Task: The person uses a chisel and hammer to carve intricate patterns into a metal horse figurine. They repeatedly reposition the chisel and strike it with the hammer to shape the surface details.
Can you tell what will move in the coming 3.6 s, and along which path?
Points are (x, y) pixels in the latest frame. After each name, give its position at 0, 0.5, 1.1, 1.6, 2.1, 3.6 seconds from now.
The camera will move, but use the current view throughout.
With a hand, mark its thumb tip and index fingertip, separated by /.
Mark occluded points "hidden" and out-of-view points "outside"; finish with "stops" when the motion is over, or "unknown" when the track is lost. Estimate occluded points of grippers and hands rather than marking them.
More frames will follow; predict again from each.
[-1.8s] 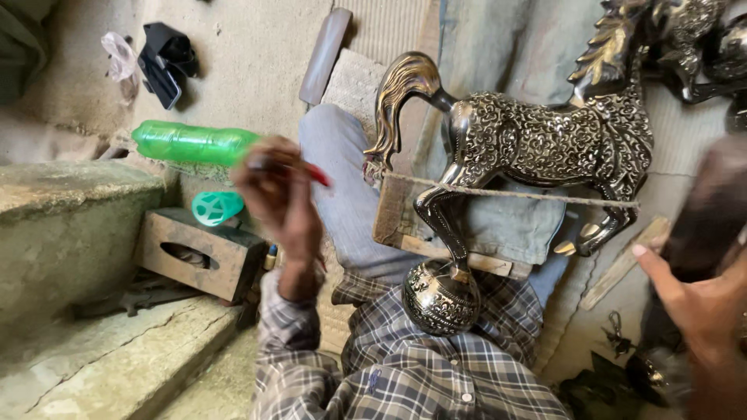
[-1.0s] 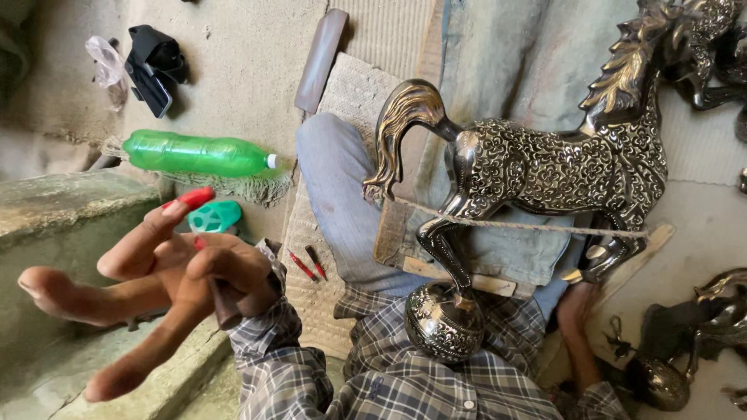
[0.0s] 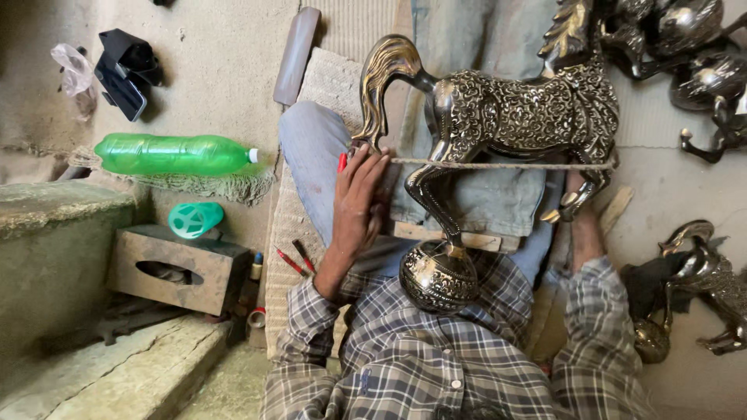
engraved metal horse figurine: (514, 117) (514, 117) (514, 117) (533, 109) (657, 111) (700, 106)
chisel with red grip: (343, 166) (366, 237) (370, 187) (373, 140) (422, 166) (534, 166)
thin brown rope: (496, 166) (484, 269) (373, 218) (632, 210) stops
left hand: (386, 181)/(402, 119) (370, 295)/(390, 298) (348, 112)/(361, 102) (405, 113)/(418, 121) (455, 146)/(466, 159) (556, 161)/(566, 173)
right hand: (576, 94)/(572, 82) (627, 172)/(629, 178) (500, 230)/(505, 199) (439, 207)/(428, 202) (686, 224)/(646, 223) outside

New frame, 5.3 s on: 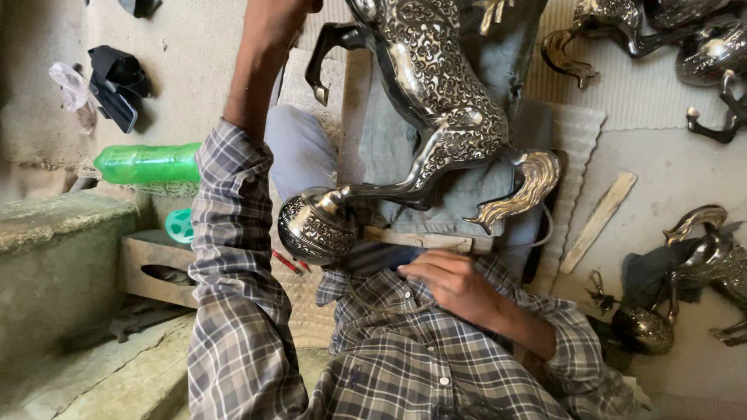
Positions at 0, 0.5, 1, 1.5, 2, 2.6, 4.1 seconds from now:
chisel with red grip: hidden hidden hidden (206, 220) (304, 98) hidden (546, 166)
dark wooden mallet: (558, 175) (558, 175) (558, 175) (558, 175) (558, 175) hidden (739, 194)
thin brown rope: (546, 228) (546, 228) (387, 286) (410, 212) (456, 79) (444, 71) (492, 176)
right hand: (398, 264)/(380, 263) (434, 288)/(427, 263) (403, 300)/(370, 314) (548, 195)/(549, 186) (573, 52)/(577, 39) (546, 122)/(560, 96) (578, 215)/(611, 178)

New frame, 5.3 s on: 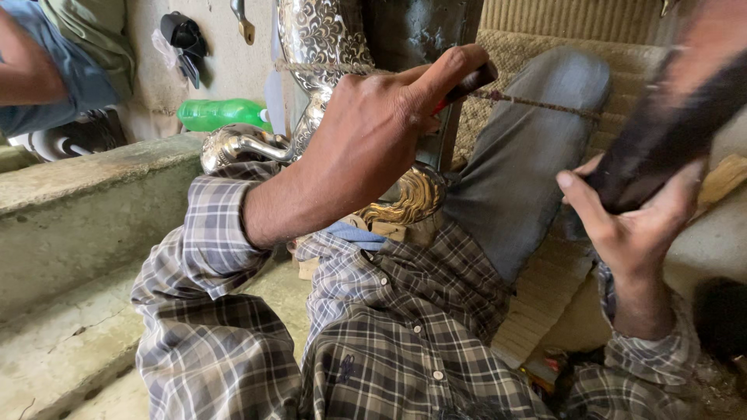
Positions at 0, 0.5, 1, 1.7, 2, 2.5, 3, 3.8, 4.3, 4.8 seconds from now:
chisel with red grip: (458, 93) (441, 102) (436, 111) (421, 118) (414, 125) (392, 145) (379, 158) (377, 168) (374, 176) (380, 181)
dark wooden mallet: (665, 117) (599, 112) (536, 141) (518, 136) (563, 142) (475, 165) (531, 215) (496, 230) (438, 225) (450, 268)
left hand: (422, 100)/(475, 46) (407, 107)/(448, 79) (400, 120)/(437, 89) (396, 128)/(417, 102) (389, 138)/(415, 102) (384, 151)/(399, 118) (371, 160)/(383, 139) (355, 168)/(368, 155) (361, 179)/(372, 164) (361, 181)/(371, 171)
right hand: (569, 164)/(672, 97) (551, 170)/(575, 133) (552, 172)/(582, 113) (548, 187)/(566, 151) (534, 183)/(565, 135) (522, 178)/(544, 128) (523, 198)/(580, 163) (517, 214)/(539, 185) (517, 220)/(538, 184) (512, 222)/(522, 202)

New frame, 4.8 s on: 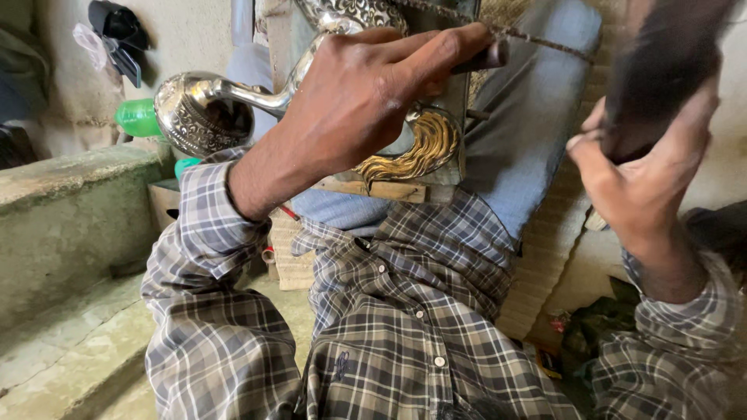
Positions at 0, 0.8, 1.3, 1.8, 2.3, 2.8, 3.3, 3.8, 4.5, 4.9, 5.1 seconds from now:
chisel with red grip: (473, 61) (460, 75) (451, 80) (445, 93) (437, 98) (422, 105) (412, 108) (398, 106) (406, 108) (388, 115) (393, 116)
dark wooden mallet: (659, 76) (673, 88) (558, 87) (618, 108) (652, 113) (571, 101) (641, 123) (544, 116) (626, 122) (634, 137) (591, 153)
left hand: (438, 75)/(473, 39) (429, 84)/(459, 56) (423, 81)/(454, 60) (403, 93)/(433, 77) (399, 100)/(430, 80) (392, 105)/(416, 84) (380, 107)/(410, 88) (373, 102)/(407, 85) (366, 96)/(400, 78) (354, 112)/(377, 96) (354, 102)/(382, 86)
right hand: (590, 118)/(634, 67) (604, 135)/(678, 73) (596, 134)/(650, 92) (617, 123)/(618, 92) (596, 140)/(652, 93) (593, 145)/(656, 88) (577, 138)/(624, 100) (580, 137)/(601, 119) (590, 132)/(584, 100) (565, 131)/(595, 112) (562, 140)/(603, 117)

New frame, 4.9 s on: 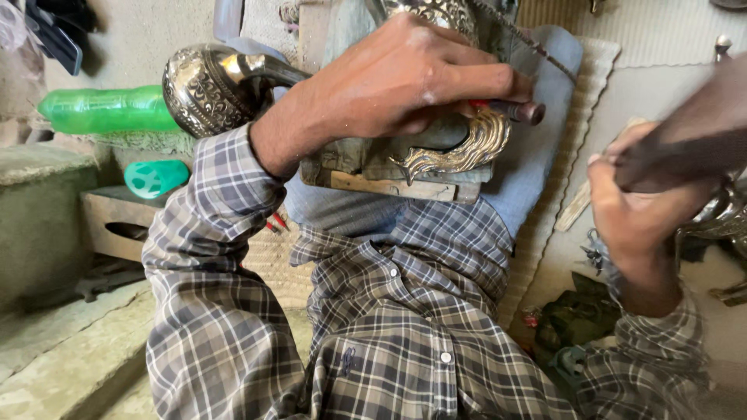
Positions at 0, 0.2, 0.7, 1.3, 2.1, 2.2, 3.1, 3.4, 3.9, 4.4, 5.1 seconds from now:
engraved metal horse figurine: (432, 9) (432, 9) (432, 9) (432, 9) (432, 9) (432, 9) (432, 9) outside outside outside outside
chisel with red grip: (502, 108) (505, 110) (483, 116) (477, 116) (470, 118) (472, 114) outside outside (243, 39) outside outside
dark wooden mallet: (689, 140) (649, 153) (674, 159) (674, 155) (691, 181) (594, 146) (590, 114) (602, 79) outside (730, 30) outside
left hand: (454, 106)/(501, 89) (451, 98)/(508, 80) (454, 112)/(481, 95) (438, 108)/(474, 96) (428, 107)/(475, 98) (434, 100)/(477, 95) outside outside (276, 30)/outside outside outside
right hand: (608, 138)/(672, 116) (610, 145)/(674, 121) (605, 149)/(646, 138) (618, 150)/(635, 139) (641, 154)/(670, 144) (647, 153)/(674, 137) (495, 177)/(542, 138) (499, 140)/(547, 108) outside (564, 90)/(617, 37) (692, 107)/outside

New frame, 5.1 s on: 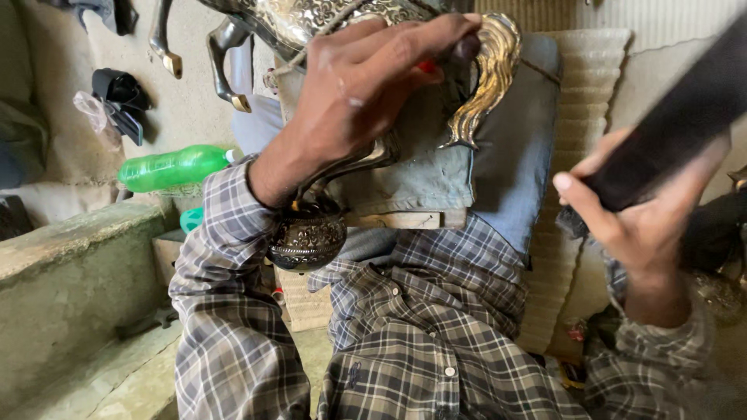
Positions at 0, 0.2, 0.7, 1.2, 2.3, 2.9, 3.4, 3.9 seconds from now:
chisel with red grip: (444, 58) (445, 53) (447, 53) (445, 44) (415, 59) (411, 73) (421, 74) (408, 75)
dark wooden mallet: (665, 128) (687, 110) (653, 86) (623, 71) (547, 56) (539, 64) (641, 64) (531, 62)
left hand: (417, 66)/(448, 25) (414, 62)/(458, 20) (409, 69)/(446, 25) (422, 67)/(441, 14) (405, 61)/(429, 26) (401, 73)/(424, 40) (398, 76)/(416, 43) (389, 78)/(411, 40)
right hand: (576, 179)/(690, 106) (604, 171)/(703, 103) (635, 125)/(670, 78) (625, 109)/(655, 38) (649, 109)/(627, 23) (650, 116)/(621, 41) (598, 112)/(612, 27) (622, 113)/(605, 30)

